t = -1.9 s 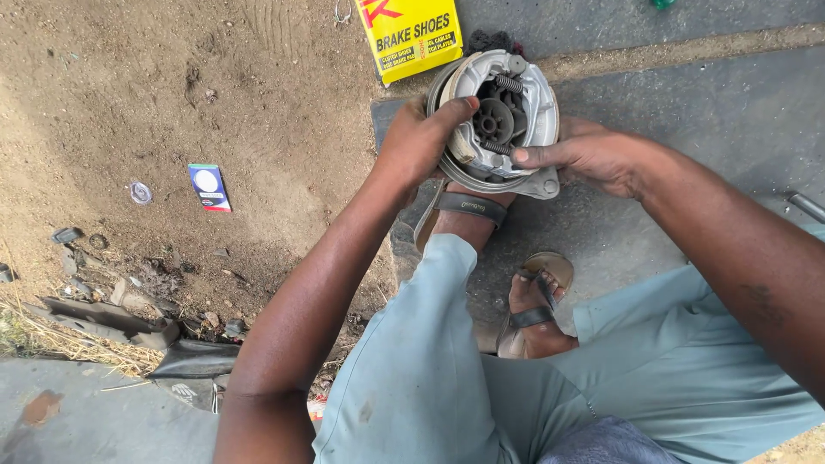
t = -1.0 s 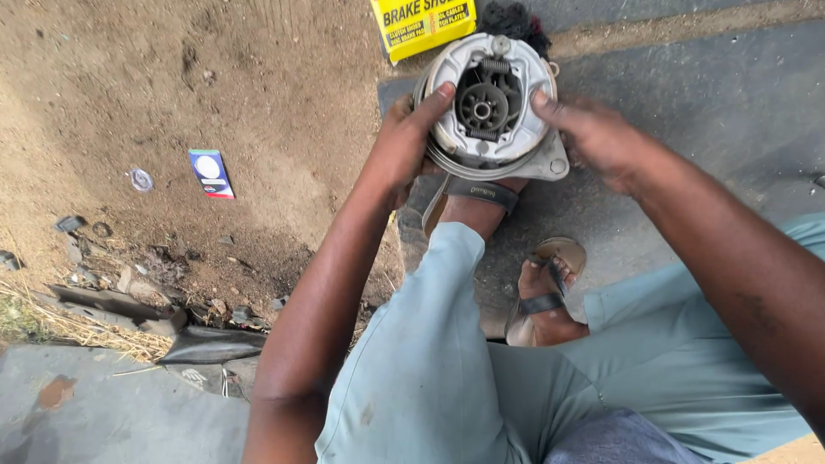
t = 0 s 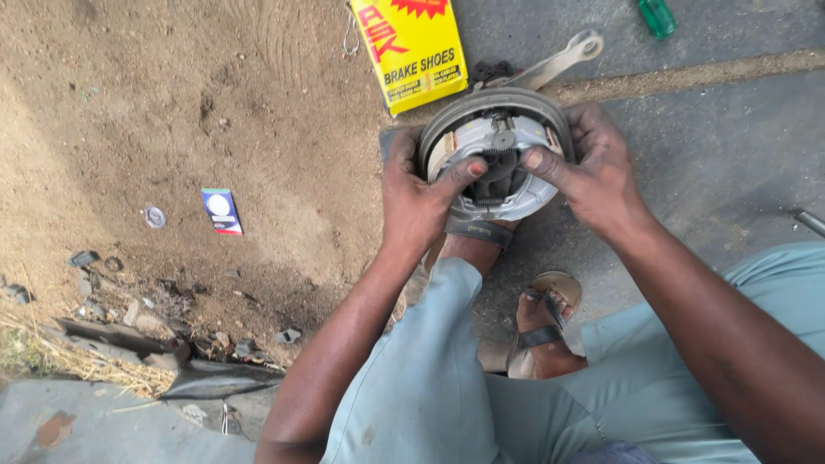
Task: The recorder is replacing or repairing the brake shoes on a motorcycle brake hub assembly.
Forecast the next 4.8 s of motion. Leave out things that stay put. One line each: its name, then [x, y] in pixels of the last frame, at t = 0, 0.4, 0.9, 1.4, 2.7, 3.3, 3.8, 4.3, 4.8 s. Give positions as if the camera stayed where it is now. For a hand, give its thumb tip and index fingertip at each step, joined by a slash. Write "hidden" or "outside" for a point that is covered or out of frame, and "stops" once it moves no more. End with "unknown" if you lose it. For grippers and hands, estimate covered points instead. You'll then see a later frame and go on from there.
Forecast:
round metal brake hub plate with brake shoes: [495, 155] [496, 160] [499, 174] [499, 168] [528, 181] [537, 178] [536, 172] [530, 178] [699, 52]
left hand: [482, 166]/[445, 134] [455, 160]/[445, 142] [455, 175]/[452, 157] [455, 190]/[438, 136] [454, 162]/[474, 177] [468, 179]/[480, 169] [472, 232]/[444, 120] [503, 215]/[457, 127] [481, 164]/[468, 108]
right hand: [527, 157]/[554, 131] [570, 148]/[547, 127] [566, 173]/[543, 147] [560, 191]/[548, 126] [641, 134]/[598, 162] [625, 144]/[603, 129] [631, 215]/[630, 110] [569, 167]/[586, 113] [750, 64]/[756, 52]

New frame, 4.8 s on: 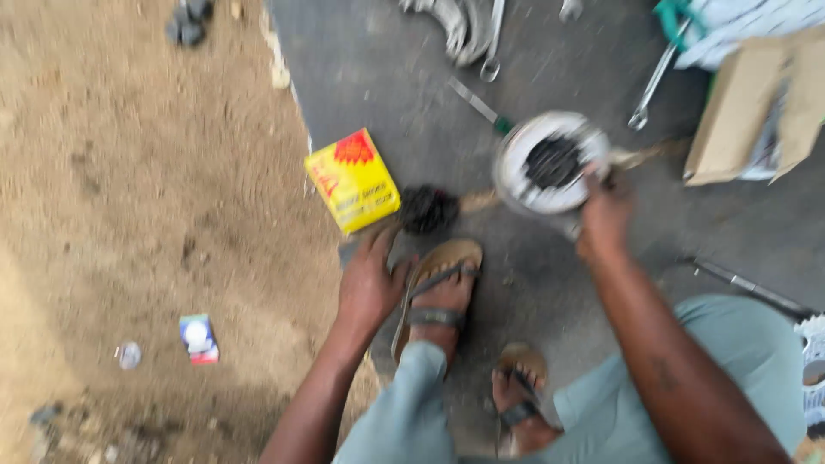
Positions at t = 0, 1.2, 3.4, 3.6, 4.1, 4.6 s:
round metal brake hub plate with brake shoes: [553, 164] [562, 215] [562, 215] [562, 215] hidden hidden
black cleaning rag: [428, 208] [554, 223] hidden hidden hidden hidden
left hand: [415, 262]/[396, 223] [494, 268]/[485, 206] unknown
right hand: [587, 167]/[591, 159] [532, 219]/[541, 221] outside outside outside outside

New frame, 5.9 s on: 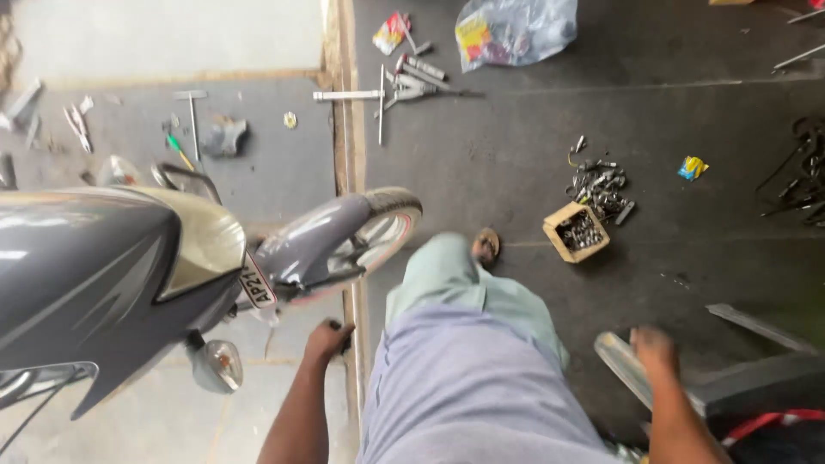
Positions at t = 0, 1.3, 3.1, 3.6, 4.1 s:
black cleaning rag: [342, 336] [425, 28] hidden hidden outside
red grease pouch: [392, 32] [392, 32] hidden hidden [192, 66]
left hand: [354, 320]/[340, 327] [428, 15]/[421, 31] unknown
right hand: [630, 337]/[635, 341] outside unknown

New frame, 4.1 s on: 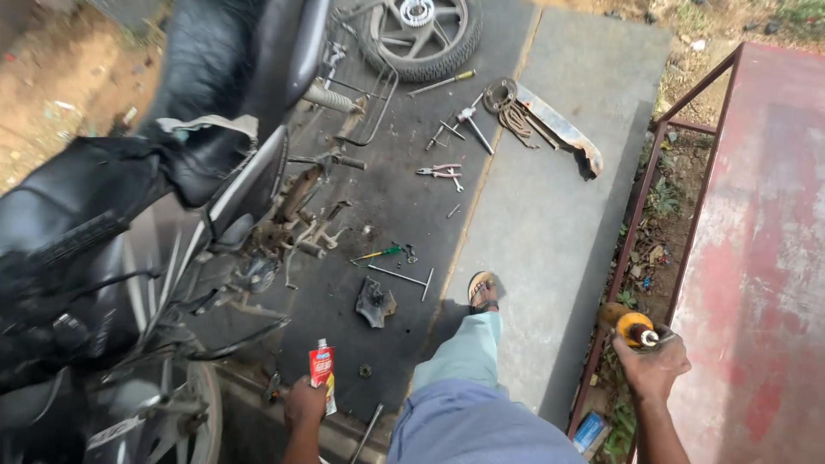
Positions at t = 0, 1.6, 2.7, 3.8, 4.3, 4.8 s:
black cleaning rag: [663, 338] [550, 209] outside outside outside outside
red grease pouch: [322, 370] [486, 341] [462, 176] [473, 2] outside outside
orange oil bottle with nozzle: [634, 329] [505, 171] stops
left hand: [326, 394]/[313, 391] [518, 257]/[505, 259] [485, 145]/[477, 157] outside outside outside
right hand: [617, 338]/[657, 333] [547, 212]/[544, 208] outside/[819, 71] outside outside outside

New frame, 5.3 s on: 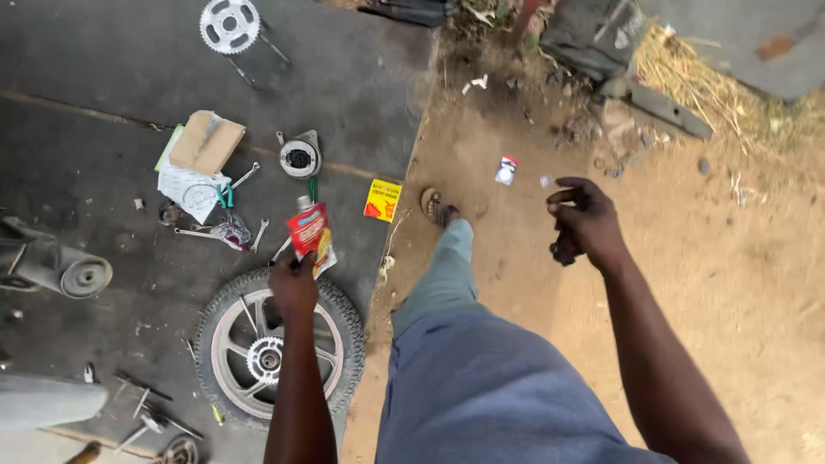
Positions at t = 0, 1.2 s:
black cleaning rag: [567, 242] [255, 3]
red grease pouch: [309, 232] [267, 30]
left hand: [308, 242]/[299, 243] [269, 44]/[271, 46]
right hand: [554, 197]/[560, 176] [264, 13]/[244, 25]

